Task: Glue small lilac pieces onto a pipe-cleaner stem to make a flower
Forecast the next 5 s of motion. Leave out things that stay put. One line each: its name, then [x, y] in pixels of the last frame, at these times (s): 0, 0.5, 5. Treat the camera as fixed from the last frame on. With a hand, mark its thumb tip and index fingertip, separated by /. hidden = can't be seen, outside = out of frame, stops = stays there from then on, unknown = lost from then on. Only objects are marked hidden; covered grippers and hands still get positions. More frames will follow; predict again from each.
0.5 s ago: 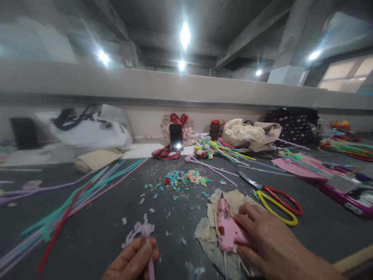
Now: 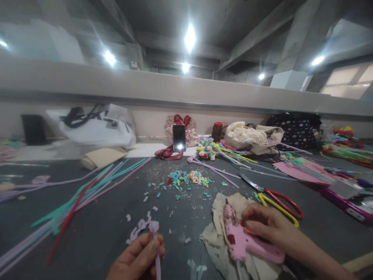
lilac pipe-cleaner flower stem: hidden [216, 241] [157, 251]
pink hot glue gun: [240, 240] [238, 238] [233, 227]
right hand: [248, 226]/[247, 226] [254, 251]/[243, 243] [236, 237]/[233, 232]

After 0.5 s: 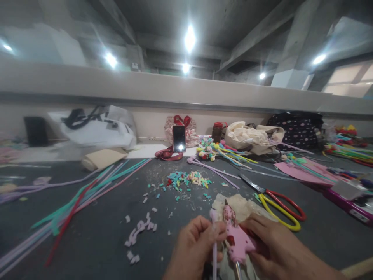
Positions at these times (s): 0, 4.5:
lilac pipe-cleaner flower stem: [214, 243] [155, 253]
pink hot glue gun: [238, 240] [233, 229]
left hand: [223, 224]/[216, 236] [160, 236]/[161, 238]
right hand: [254, 252]/[243, 244] [236, 238]/[232, 233]

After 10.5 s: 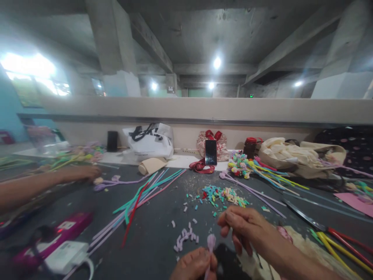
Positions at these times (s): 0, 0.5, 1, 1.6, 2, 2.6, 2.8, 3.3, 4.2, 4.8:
lilac pipe-cleaner flower stem: hidden hidden [158, 279] [153, 272] [163, 262] [167, 257] [170, 256] [176, 259] [208, 265] outside
pink hot glue gun: [285, 236] [285, 236] [285, 236] [285, 236] [285, 236] [285, 236] [285, 236] [285, 236] [285, 236] [293, 265]
small lilac piece: hidden hidden hidden hidden hidden [196, 226] [192, 234] [193, 241] hidden hidden
right hand: [225, 215]/[220, 230] [220, 259]/[218, 262] [217, 253]/[212, 258] [208, 233]/[202, 236] [193, 226]/[191, 231] [199, 229]/[195, 230] [197, 233]/[194, 234] [194, 239]/[197, 240] [213, 243]/[218, 251] outside

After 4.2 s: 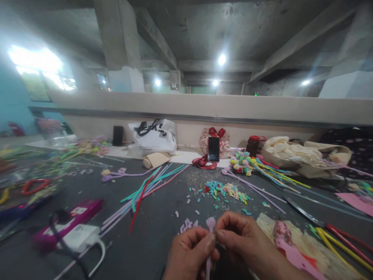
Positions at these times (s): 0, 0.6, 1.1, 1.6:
lilac pipe-cleaner flower stem: [209, 249] [233, 272] outside [266, 242]
pink hot glue gun: [290, 250] [290, 255] [294, 252] [365, 215]
left hand: [216, 234]/[213, 247] [242, 251]/[239, 269] [274, 255]/[279, 264] [274, 255]/[276, 263]
right hand: [214, 229]/[219, 237] outside outside/[307, 255] outside/[354, 221]

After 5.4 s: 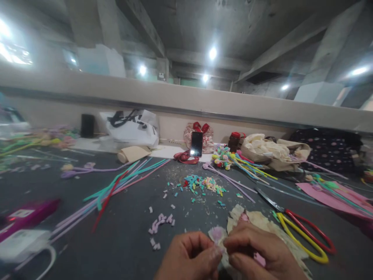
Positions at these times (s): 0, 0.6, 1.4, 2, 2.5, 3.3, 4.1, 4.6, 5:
lilac pipe-cleaner flower stem: [217, 237] [217, 240] [217, 243] [216, 242] [203, 239] [210, 248] [184, 235] [184, 237] [128, 277]

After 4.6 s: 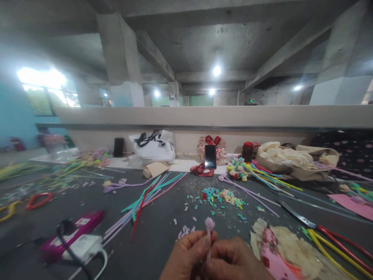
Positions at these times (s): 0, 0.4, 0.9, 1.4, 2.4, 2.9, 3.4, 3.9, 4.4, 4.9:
lilac pipe-cleaner flower stem: [209, 243] [168, 273] [166, 260] [168, 260] [169, 264] [183, 261] [199, 258] [201, 257] [198, 260] [247, 267]
small lilac piece: hidden hidden hidden hidden [202, 237] [210, 238] [212, 239] hidden hidden hidden
left hand: [210, 237]/[214, 242] [178, 252]/[175, 260] [174, 238]/[170, 249] [175, 239]/[172, 253] [178, 240]/[173, 254] [190, 238]/[187, 254] [204, 236]/[202, 251] [204, 236]/[204, 253] [203, 237]/[203, 256] [257, 242]/[255, 251]

